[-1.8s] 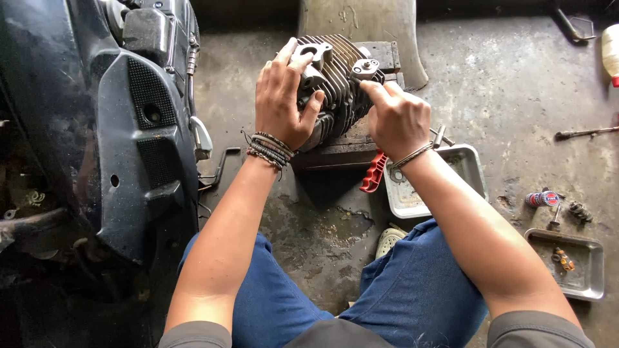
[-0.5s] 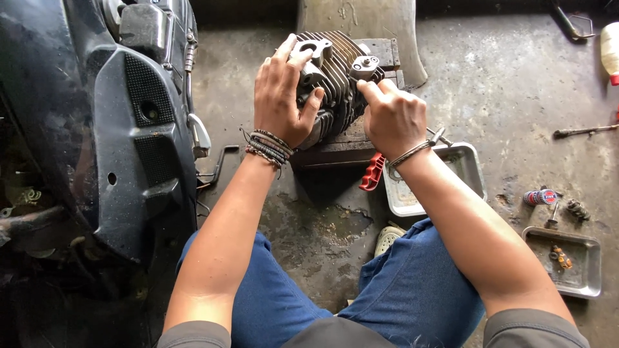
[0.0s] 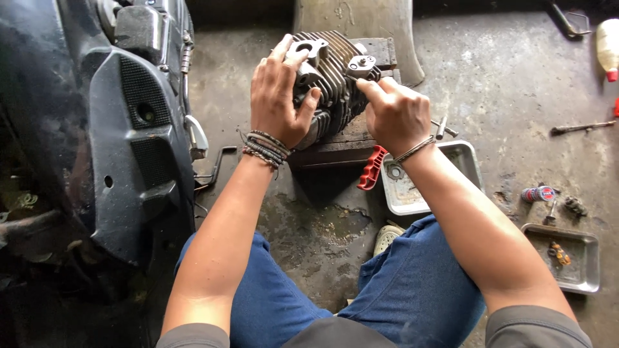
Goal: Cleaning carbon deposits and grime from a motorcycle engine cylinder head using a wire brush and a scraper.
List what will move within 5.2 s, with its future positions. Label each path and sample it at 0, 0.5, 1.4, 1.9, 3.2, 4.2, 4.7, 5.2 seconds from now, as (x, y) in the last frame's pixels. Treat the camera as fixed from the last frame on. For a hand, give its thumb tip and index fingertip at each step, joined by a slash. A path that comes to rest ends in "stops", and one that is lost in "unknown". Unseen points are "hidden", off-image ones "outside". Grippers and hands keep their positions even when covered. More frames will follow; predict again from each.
right hand: (378, 96)/(364, 80) (382, 95)/(366, 74) (384, 96)/(368, 79) (385, 93)/(369, 76) (356, 91)/(357, 117) (358, 86)/(365, 109) stops

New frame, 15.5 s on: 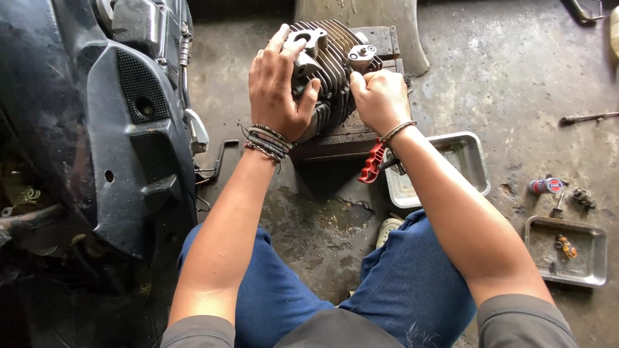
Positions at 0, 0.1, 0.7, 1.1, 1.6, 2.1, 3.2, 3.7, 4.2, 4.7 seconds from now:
thin metal scraper: (352, 72) (352, 72) (355, 68) (355, 70) (357, 68) (356, 70) (354, 67) (352, 67) (352, 68) (406, 96)
right hand: (356, 76)/(366, 101) (357, 76)/(365, 102) (360, 72)/(369, 100) (360, 75)/(370, 102) (361, 72)/(370, 101) (360, 74)/(370, 102) (358, 72)/(369, 99) (355, 70)/(367, 98) (356, 72)/(367, 99) (420, 37)/(405, 74)

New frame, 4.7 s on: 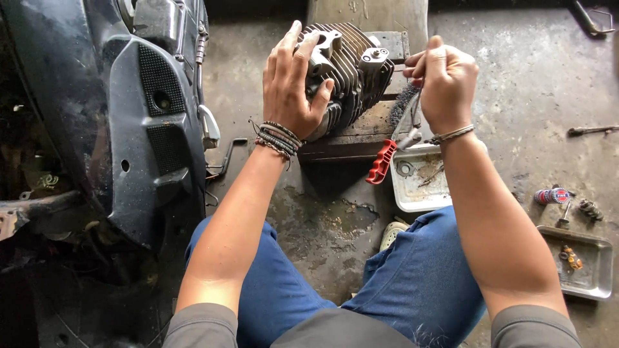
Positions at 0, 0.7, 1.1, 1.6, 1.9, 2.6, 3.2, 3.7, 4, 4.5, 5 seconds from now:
red-handled wire brush: (392, 135) (392, 135) (392, 135) (392, 131) (387, 131) (403, 73) (413, 47) (390, 39) (388, 67) (384, 43) (367, 36)
thin metal scraper: (417, 99) (397, 109) (388, 78) (286, 27) (287, 29) (290, 32) (296, 32) (300, 27) (300, 34) (300, 31) (303, 30)
left hand: (330, 80)/(318, 35) (385, 112)/(374, 90) (390, 125)/(390, 127) (298, 51)/(296, 57) (304, 56)/(288, 36) (319, 63)/(288, 51) (321, 65)/(289, 45) (322, 66)/(293, 46) stops
right hand: (433, 40)/(416, 76) (410, 45)/(388, 77) (393, 57)/(369, 55) (385, 140)/(411, 157) (384, 147)/(390, 159) (418, 105)/(419, 93) (415, 69)/(415, 69) (393, 62)/(397, 59) (411, 104)/(414, 93) (390, 69)/(392, 61) (377, 65)/(384, 63)

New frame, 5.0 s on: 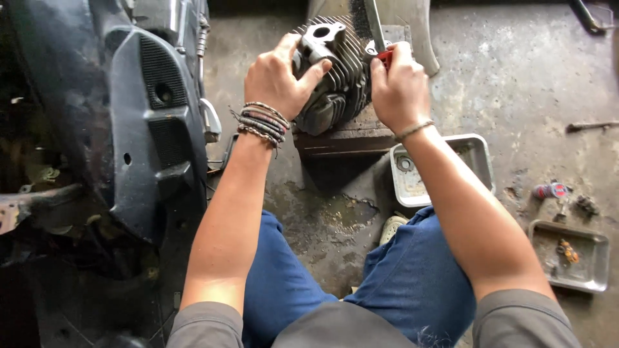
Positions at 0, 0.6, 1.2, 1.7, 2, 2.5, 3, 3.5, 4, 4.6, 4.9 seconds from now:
red-handled wire brush: (375, 29) (377, 48) (391, 28) (383, 46) (381, 53) (382, 59) (405, 51) (417, 28) (378, 52) (398, 66) (382, 51)
thin metal scraper: (308, 23) (313, 29) (338, 30) (313, 30) (316, 17) (325, 17) (324, 20) (325, 18) (323, 22) stops
left hand: (327, 63)/(301, 41) (325, 61)/(303, 34) (341, 75)/(316, 46) (334, 66)/(309, 33) (329, 64)/(299, 44) (333, 69)/(305, 43) (335, 64)/(303, 38) (335, 64)/(305, 36) (333, 67)/(302, 43) (332, 57)/(300, 40) (333, 59)/(302, 35)
right hand: (380, 61)/(387, 60) (386, 78)/(397, 88) (399, 55)/(402, 67) (392, 69)/(399, 77) (401, 87)/(410, 92) (401, 97)/(411, 97) (416, 86)/(423, 93) (417, 67)/(417, 77) (392, 85)/(400, 98) (421, 95)/(433, 97) (401, 83)/(414, 90)

